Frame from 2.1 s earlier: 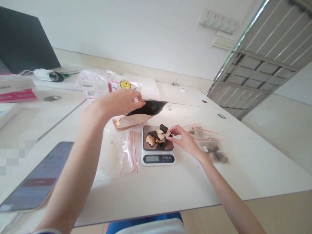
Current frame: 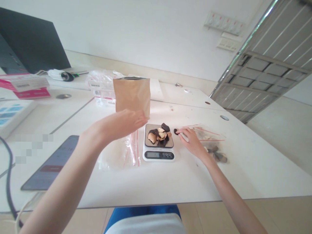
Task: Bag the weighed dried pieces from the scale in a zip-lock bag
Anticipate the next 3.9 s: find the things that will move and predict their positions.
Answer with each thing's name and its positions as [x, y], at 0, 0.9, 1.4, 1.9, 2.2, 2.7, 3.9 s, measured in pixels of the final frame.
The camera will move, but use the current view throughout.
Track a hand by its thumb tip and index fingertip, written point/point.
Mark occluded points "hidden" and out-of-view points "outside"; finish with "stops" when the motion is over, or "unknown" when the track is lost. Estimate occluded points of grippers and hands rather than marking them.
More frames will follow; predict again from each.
clear zip-lock bag with red seal: [120, 151] [147, 136] [132, 131] [134, 134] [136, 135] stops
bunch of brown dried pieces: [159, 135] [159, 135] [159, 135] [159, 135] [159, 136] [156, 127] [155, 137]
left hand: [144, 114]/[139, 115] [142, 137]/[144, 125] [124, 126]/[127, 120] unknown
right hand: [180, 135]/[176, 134] [150, 129]/[152, 128] [173, 146]/[170, 135] [163, 149]/[158, 138] [165, 146]/[157, 142] [156, 120]/[152, 115] [153, 139]/[149, 131]

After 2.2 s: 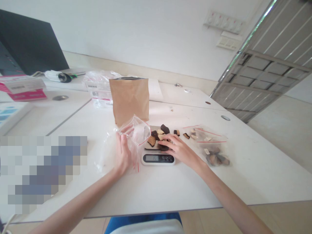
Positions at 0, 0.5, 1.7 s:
bunch of brown dried pieces: [158, 138] [155, 129] [154, 139]
right hand: [165, 149]/[157, 144] [154, 122]/[150, 116] [152, 141]/[148, 133]

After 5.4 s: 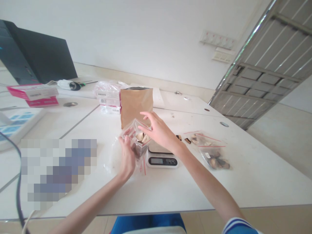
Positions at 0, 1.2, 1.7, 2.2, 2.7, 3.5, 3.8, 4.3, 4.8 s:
clear zip-lock bag with red seal: [136, 141] [165, 164] [168, 173] [167, 173] [165, 171] [165, 173] [163, 173] stops
bunch of brown dried pieces: [139, 144] [168, 169] [166, 177] [166, 178] [166, 176] [165, 178] [162, 179] [160, 181] [163, 180]
left hand: [127, 134]/[131, 130] [150, 162]/[154, 156] [150, 156]/[150, 159] [147, 158]/[150, 160] [151, 159]/[153, 159] [152, 161]/[151, 162] [150, 160]/[149, 162] [148, 161]/[147, 161] [144, 162]/[147, 163]
right hand: [140, 127]/[140, 114] [190, 154]/[184, 145] [192, 158]/[185, 159] [191, 158]/[184, 160] [183, 159]/[180, 160] [182, 160]/[179, 162] [177, 161]/[174, 160] [175, 162]/[171, 161] [177, 162]/[173, 163]

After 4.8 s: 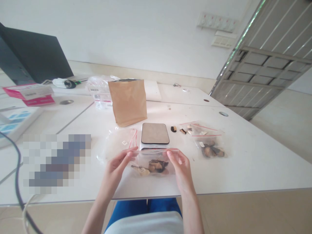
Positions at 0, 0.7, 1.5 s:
left hand: [133, 152]/[138, 153] [130, 153]/[130, 154] [135, 153]/[137, 154]
right hand: [167, 151]/[164, 152] [161, 154]/[158, 155] [161, 153]/[159, 154]

